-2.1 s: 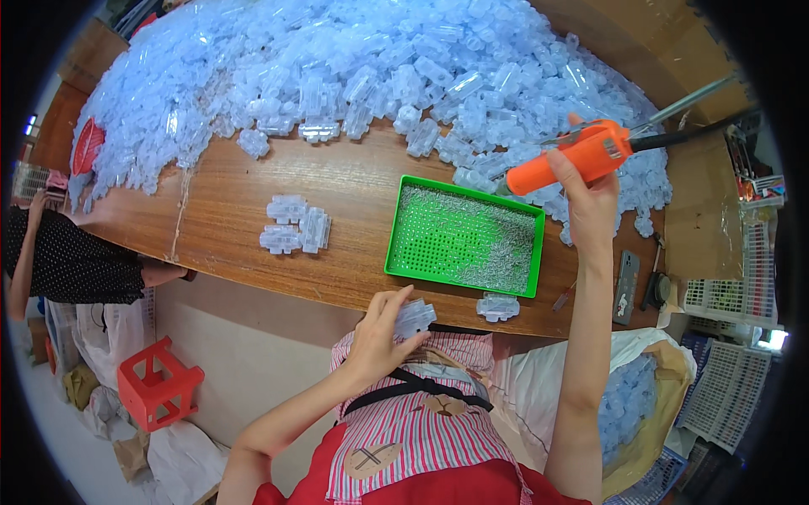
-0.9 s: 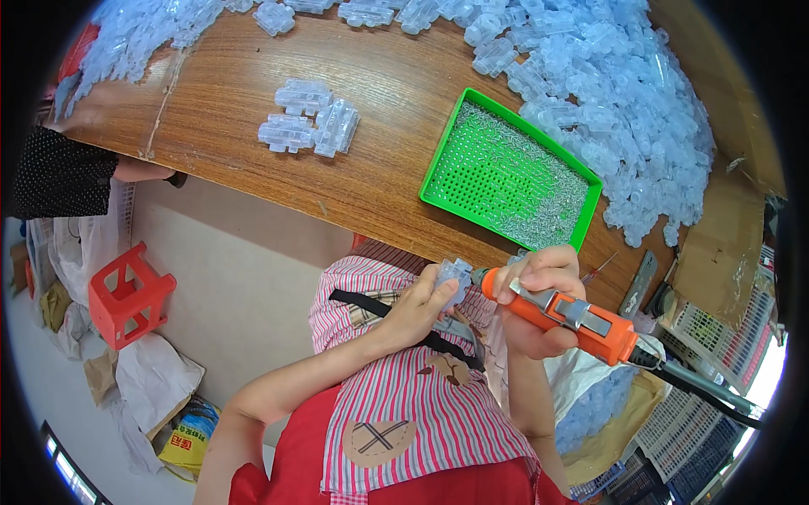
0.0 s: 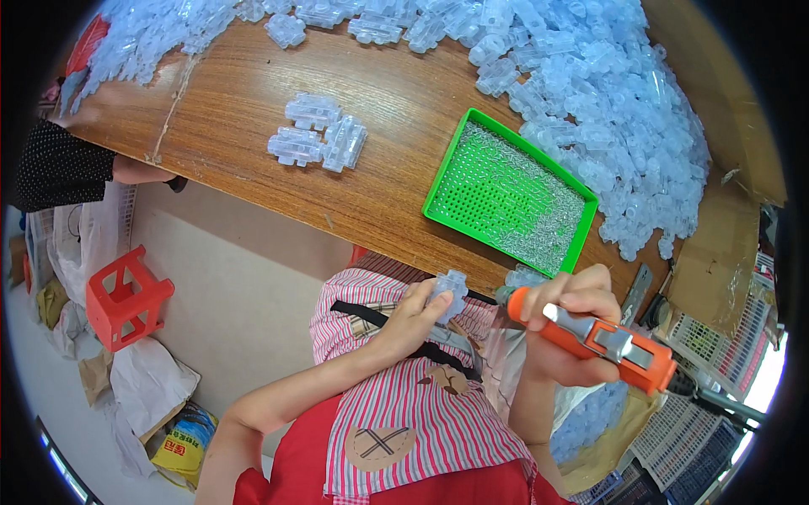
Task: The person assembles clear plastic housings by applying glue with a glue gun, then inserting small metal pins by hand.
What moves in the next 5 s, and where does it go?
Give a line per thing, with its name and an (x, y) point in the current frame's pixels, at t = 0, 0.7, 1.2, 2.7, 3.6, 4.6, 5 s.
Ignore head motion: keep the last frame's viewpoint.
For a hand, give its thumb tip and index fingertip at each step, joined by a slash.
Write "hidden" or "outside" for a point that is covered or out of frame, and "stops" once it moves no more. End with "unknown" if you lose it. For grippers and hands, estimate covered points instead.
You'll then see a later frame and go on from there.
orange electric screwdriver: (592, 338) (562, 330) (551, 329) (565, 333) (545, 332) (699, 198) (699, 198)
clear plastic housing: (449, 293) (457, 288) (455, 289) (451, 291) (451, 289) (565, 338) hidden
left hand: (446, 293)/(443, 285) (458, 297)/(453, 288) (457, 297)/(450, 289) (457, 302)/(445, 292) (456, 302)/(443, 292) (531, 350)/(563, 304) unknown
right hand: (604, 395)/(561, 298) (569, 385)/(528, 300) (554, 386)/(515, 301) (571, 391)/(536, 300) (523, 381)/(501, 297) (564, 361)/(582, 330) (610, 469)/(634, 464)

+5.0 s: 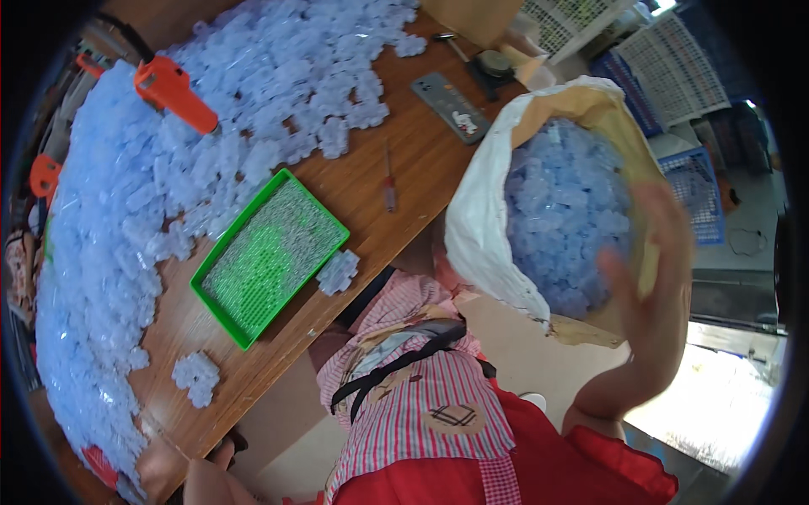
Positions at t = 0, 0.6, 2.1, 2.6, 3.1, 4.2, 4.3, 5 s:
clear plastic housing: (338, 271) (338, 271) (338, 271) (338, 271) (338, 271) (338, 271) (338, 271) (338, 348)
right hand: (609, 267)/(631, 219) outside outside outside outside (378, 290)/(390, 249) (359, 298)/(374, 237) (271, 220)/(291, 123)

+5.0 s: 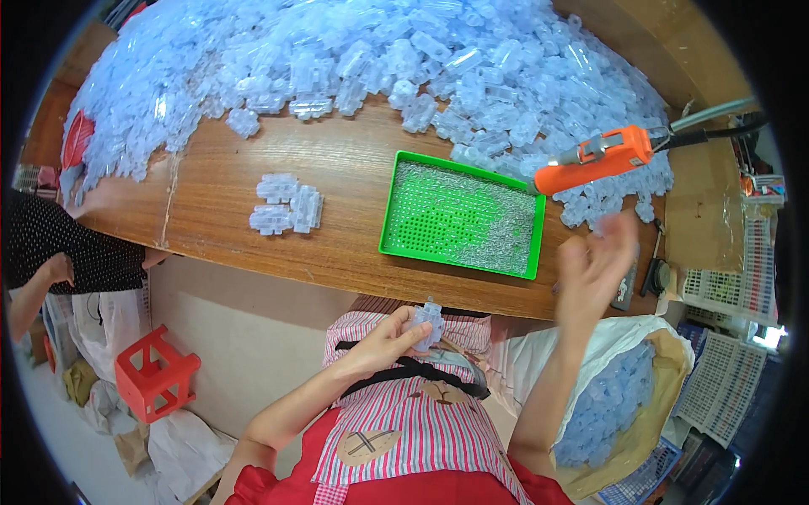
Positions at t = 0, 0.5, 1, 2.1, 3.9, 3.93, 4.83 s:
orange electric screwdriver: (594, 159) (562, 253) (507, 313) (515, 321) (471, 322) (471, 322) (519, 326)
clear plastic housing: (427, 324) (430, 322) (431, 321) (441, 321) (432, 308) (432, 308) (421, 318)
left hand: (425, 325)/(431, 323) (431, 317)/(437, 318) (432, 316)/(438, 320) (444, 320)/(443, 316) (437, 316)/(429, 311) (437, 316)/(429, 311) (427, 325)/(416, 316)
right hand: (564, 239)/(622, 214) (535, 258)/(526, 222) (499, 336)/(465, 290) (492, 342)/(465, 287) (462, 353)/(442, 298) (462, 356)/(442, 300) (534, 365)/(486, 301)

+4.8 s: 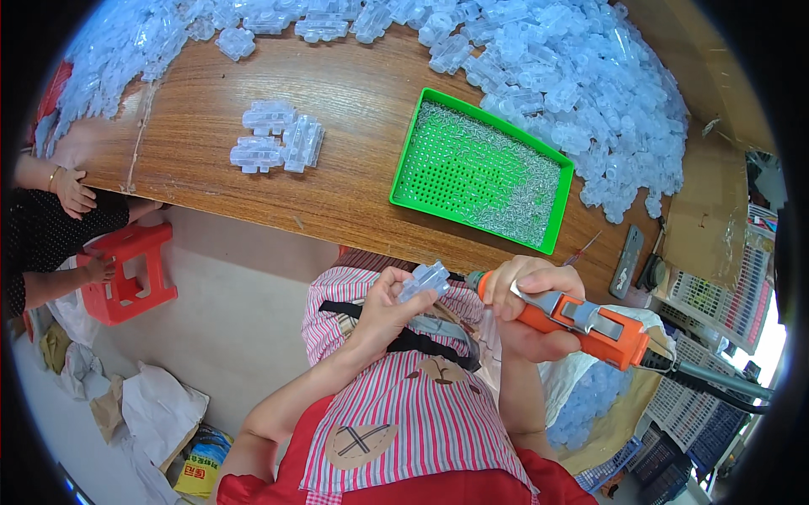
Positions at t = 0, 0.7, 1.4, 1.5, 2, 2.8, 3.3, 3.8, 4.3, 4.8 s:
orange electric screwdriver: (566, 318) (530, 314) (527, 306) (556, 287) (620, 163) (677, 77) stops
clear plastic housing: (423, 283) (431, 278) (430, 277) (429, 276) (479, 284) (552, 272) (553, 303) (562, 321) (562, 297) (575, 293)
left hand: (428, 291)/(415, 279) (436, 289)/(420, 282) (436, 288)/(420, 280) (435, 289)/(419, 280) (470, 312)/(484, 262) (528, 289)/(538, 238) (537, 257)/(531, 261) (539, 333)/(567, 292) (558, 288)/(555, 251) (567, 296)/(566, 239)
right hand: (575, 363)/(525, 281) (510, 355)/(484, 276) (493, 336)/(472, 263) (517, 316)/(497, 242) (581, 188)/(606, 152) (574, 295)/(576, 259) (555, 337)/(575, 279) (556, 344)/(575, 309) (534, 333)/(582, 312) (568, 323)/(593, 290)

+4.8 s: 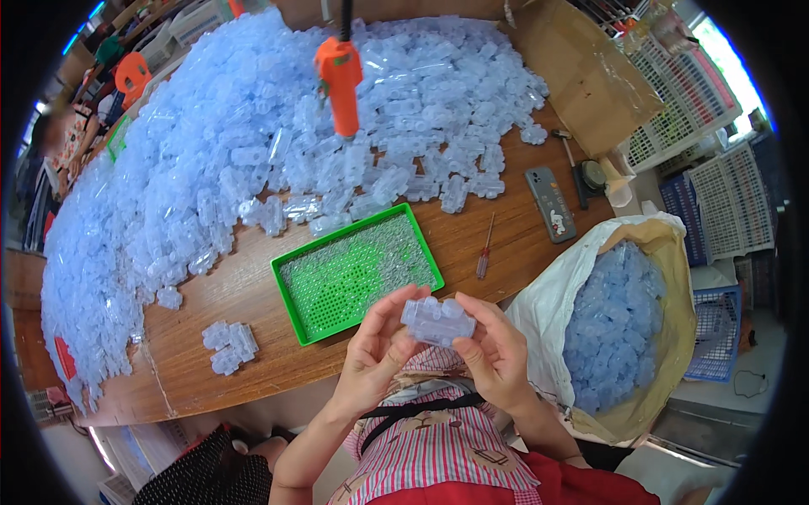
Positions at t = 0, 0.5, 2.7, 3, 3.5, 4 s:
clear plastic housing: (437, 321) (539, 324) hidden hidden hidden hidden
left hand: (408, 339)/(402, 287) (487, 346)/(486, 301) unknown
right hand: (454, 345)/(462, 300) (539, 344)/(556, 304) (594, 308)/(606, 303) (602, 305)/(609, 304) (545, 367)/(554, 365) (532, 375)/(547, 333)

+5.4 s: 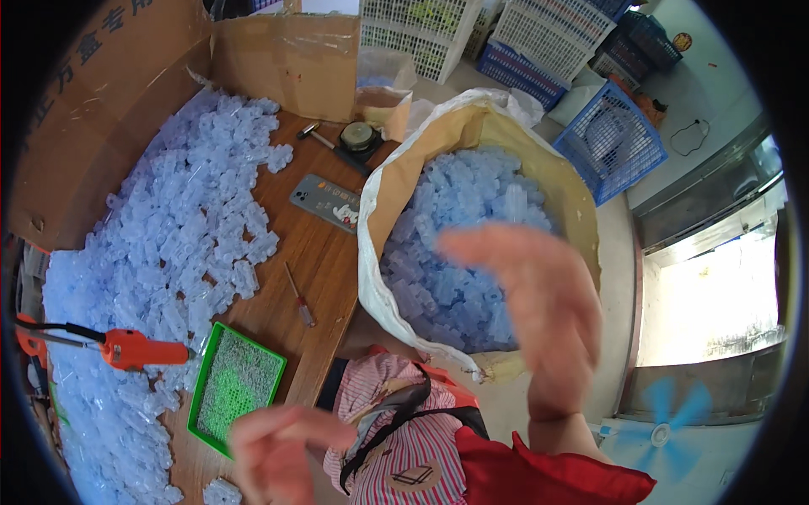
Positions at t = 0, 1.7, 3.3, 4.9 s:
clear plastic housing: (231, 494) (231, 494) (231, 494) (281, 439)
left hand: (263, 493)/(274, 414) (304, 501)/(307, 477) (291, 487)/(294, 469) (294, 460)/(275, 467)
right hand: (494, 303)/(498, 211) (336, 394)/(330, 390) unknown

